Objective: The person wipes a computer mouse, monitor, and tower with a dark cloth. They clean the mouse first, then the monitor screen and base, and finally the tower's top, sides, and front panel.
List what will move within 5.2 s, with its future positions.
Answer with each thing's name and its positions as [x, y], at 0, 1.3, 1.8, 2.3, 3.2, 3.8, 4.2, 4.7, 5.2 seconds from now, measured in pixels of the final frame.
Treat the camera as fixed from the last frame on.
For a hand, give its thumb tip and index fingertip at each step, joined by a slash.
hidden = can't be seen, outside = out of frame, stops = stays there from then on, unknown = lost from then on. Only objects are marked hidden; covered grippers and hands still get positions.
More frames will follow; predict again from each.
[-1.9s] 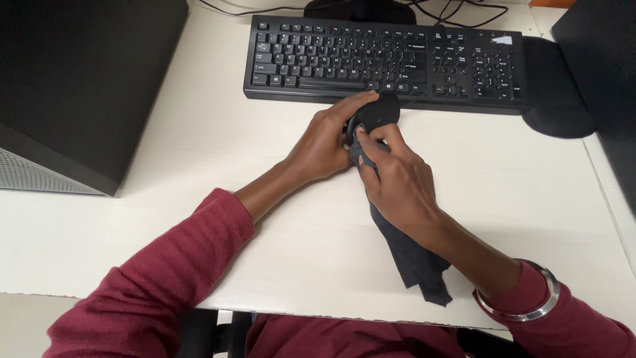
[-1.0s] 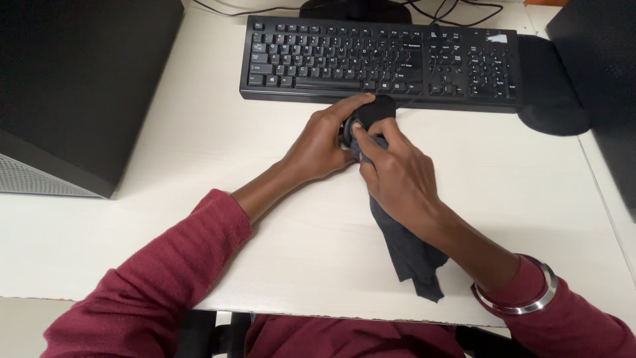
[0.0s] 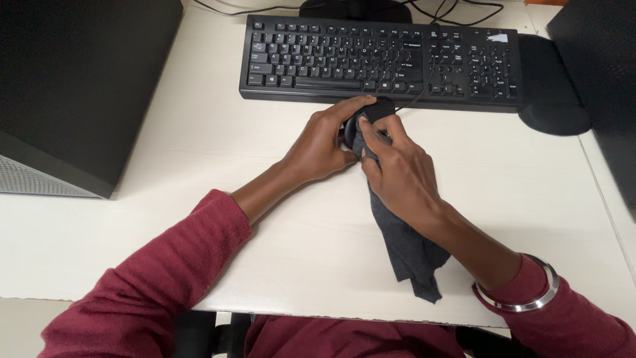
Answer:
black wired mouse: [369, 120] [373, 128] [373, 124] [369, 115] [381, 124] [373, 126] [366, 121] hidden hidden
dark grey cloth: [402, 238] [419, 228] [418, 230] [423, 204] [408, 177] [408, 177] [402, 171] [380, 155] [370, 136]
left hand: [356, 155]/[374, 97] [359, 159]/[380, 102] [356, 160]/[377, 103] [360, 139]/[370, 91] [387, 145]/[381, 105] [375, 147]/[374, 109] [370, 143]/[356, 103] [367, 140]/[359, 88] [375, 138]/[361, 83]
right hand: [370, 159]/[364, 121] [383, 149]/[369, 119] [378, 159]/[362, 125] [404, 129]/[402, 92] [408, 125]/[406, 88] [408, 126]/[414, 88] [404, 132]/[395, 99] [389, 151]/[360, 127] [386, 149]/[372, 117]

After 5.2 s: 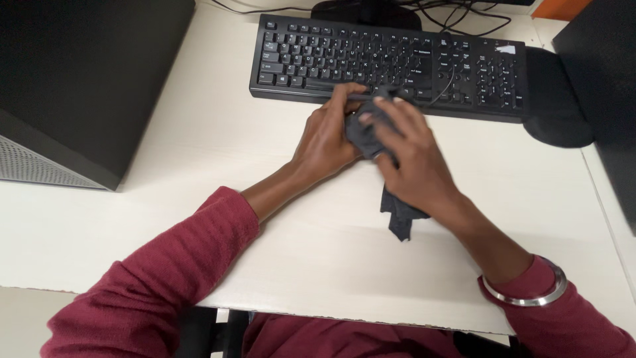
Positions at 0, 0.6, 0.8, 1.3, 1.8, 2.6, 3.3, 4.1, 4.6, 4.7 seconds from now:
black wired mouse: hidden hidden [373, 125] [386, 125] [387, 126] [391, 129] [387, 133] [403, 144] [441, 151] [433, 145]
dark grey cloth: [370, 141] [371, 136] [397, 151] [444, 134] [421, 169] [443, 110] [441, 100] [416, 140] [497, 158] [489, 156]
left hand: [375, 144]/[362, 89] [371, 148]/[365, 87] [365, 146]/[369, 95] [371, 154]/[358, 114] [373, 156]/[361, 114] [378, 163]/[361, 124] [378, 169]/[362, 132] [383, 180]/[369, 140] [378, 165]/[386, 123] [381, 170]/[385, 120]
right hand: [386, 155]/[373, 123] [394, 149]/[382, 119] [407, 124]/[401, 102] [482, 86]/[479, 67] [429, 129]/[437, 100] [464, 98]/[478, 87] [398, 131]/[389, 110] [389, 150]/[403, 122] [401, 168]/[427, 129] [399, 163]/[428, 121]

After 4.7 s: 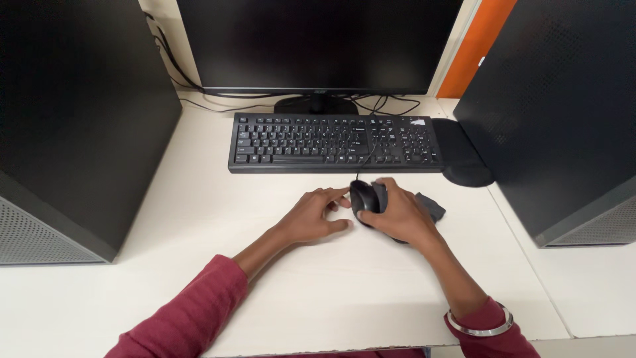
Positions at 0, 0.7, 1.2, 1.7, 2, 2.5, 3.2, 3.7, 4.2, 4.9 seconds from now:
black wired mouse: [365, 199] [453, 126] [474, 107] [458, 146] [447, 148] [428, 152] stops
dark grey cloth: [429, 208] [510, 171] [512, 153] [520, 166] [453, 178] [449, 186] [374, 166] [317, 142] [314, 147] [300, 146]
black keyboard: [335, 143] [335, 143] [335, 143] [335, 143] [340, 144] [326, 158] [322, 171] [319, 180] stops
left hand: [348, 227]/[347, 187] [389, 191]/[383, 151] [347, 182]/[346, 151] [312, 175]/[308, 149] [274, 136]/[240, 120] [240, 147]/[206, 138] [252, 159]/[220, 141] [291, 150]/[275, 130] [289, 165]/[275, 139] [282, 158]/[271, 144]
right hand: [362, 220]/[380, 185] [438, 139]/[465, 115] [461, 115]/[489, 101] [458, 149]/[468, 134] [427, 145]/[440, 136] [422, 156]/[426, 163] [384, 176]/[385, 150] [329, 137]/[337, 120] [318, 156]/[332, 143] [306, 161]/[304, 145]

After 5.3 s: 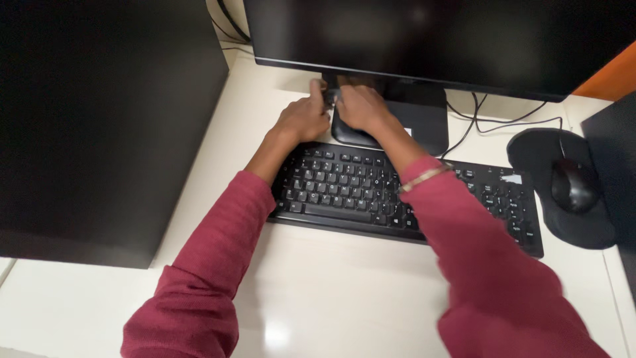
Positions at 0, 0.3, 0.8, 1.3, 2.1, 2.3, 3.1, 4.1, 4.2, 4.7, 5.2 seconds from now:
dark grey cloth: [332, 97] [392, 116] [390, 108] [382, 106] [375, 113] [357, 99] [344, 99] [414, 124] [423, 112] [413, 115] [457, 146]
left hand: [324, 115]/[320, 83] [337, 114]/[324, 91] [352, 131]/[331, 102] [351, 131]/[332, 102] [369, 124]/[363, 99] [350, 97]/[347, 88] [337, 104]/[341, 90] [419, 127]/[408, 119] [418, 113]/[409, 106] [418, 88]/[414, 96] [434, 122]/[436, 83]
right hand: [339, 101]/[346, 98] [392, 145]/[389, 118] [400, 104]/[404, 91] [394, 98]/[404, 99] [411, 136]/[416, 114] [411, 140]/[414, 119] [406, 136]/[412, 116] [432, 115]/[427, 103] [439, 117]/[437, 101] [428, 111]/[437, 80] [509, 86]/[470, 84]

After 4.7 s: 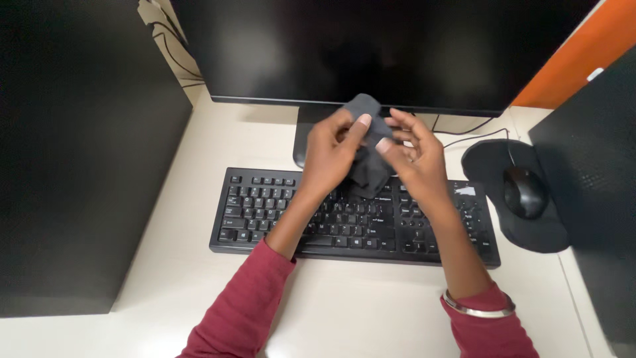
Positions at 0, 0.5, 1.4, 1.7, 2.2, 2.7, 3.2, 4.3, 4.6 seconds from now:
dark grey cloth: [369, 147] [411, 179] [342, 168] [365, 159] [369, 169] [364, 183] [349, 253] [362, 201] [371, 170]
left hand: [370, 121]/[368, 129] [382, 158]/[384, 118] [332, 105]/[328, 115] [333, 120]/[325, 125] [275, 131]/[264, 129] [94, 93]/[78, 85] [257, 179]/[222, 115] [211, 184]/[201, 120] [204, 137]/[209, 112]
right hand: [382, 144]/[389, 113] [456, 118]/[419, 116] [367, 175]/[384, 132] [438, 139]/[430, 136] [492, 135]/[479, 127] outside [450, 205]/[478, 156] [516, 177]/[537, 121] [560, 144]/[563, 133]

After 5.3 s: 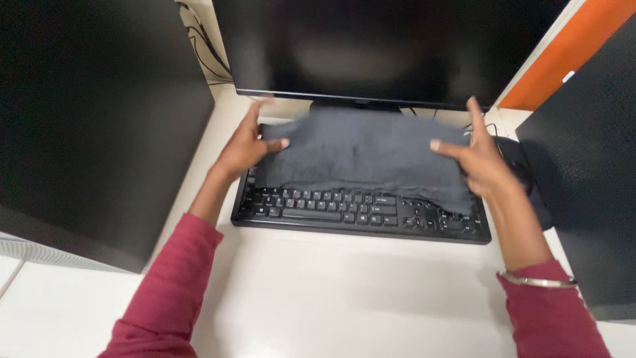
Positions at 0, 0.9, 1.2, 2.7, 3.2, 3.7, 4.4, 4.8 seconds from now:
dark grey cloth: [366, 154] [366, 150] [373, 157] outside outside [434, 67] [447, 63] outside
left hand: [287, 144]/[273, 97] [314, 123]/[323, 135] [361, 155]/[367, 118] outside outside outside outside outside
right hand: [437, 145]/[471, 98] [422, 121]/[409, 126] [384, 138]/[377, 118] outside outside [422, 104]/[419, 69] [448, 94]/[432, 66] [386, 1]/outside

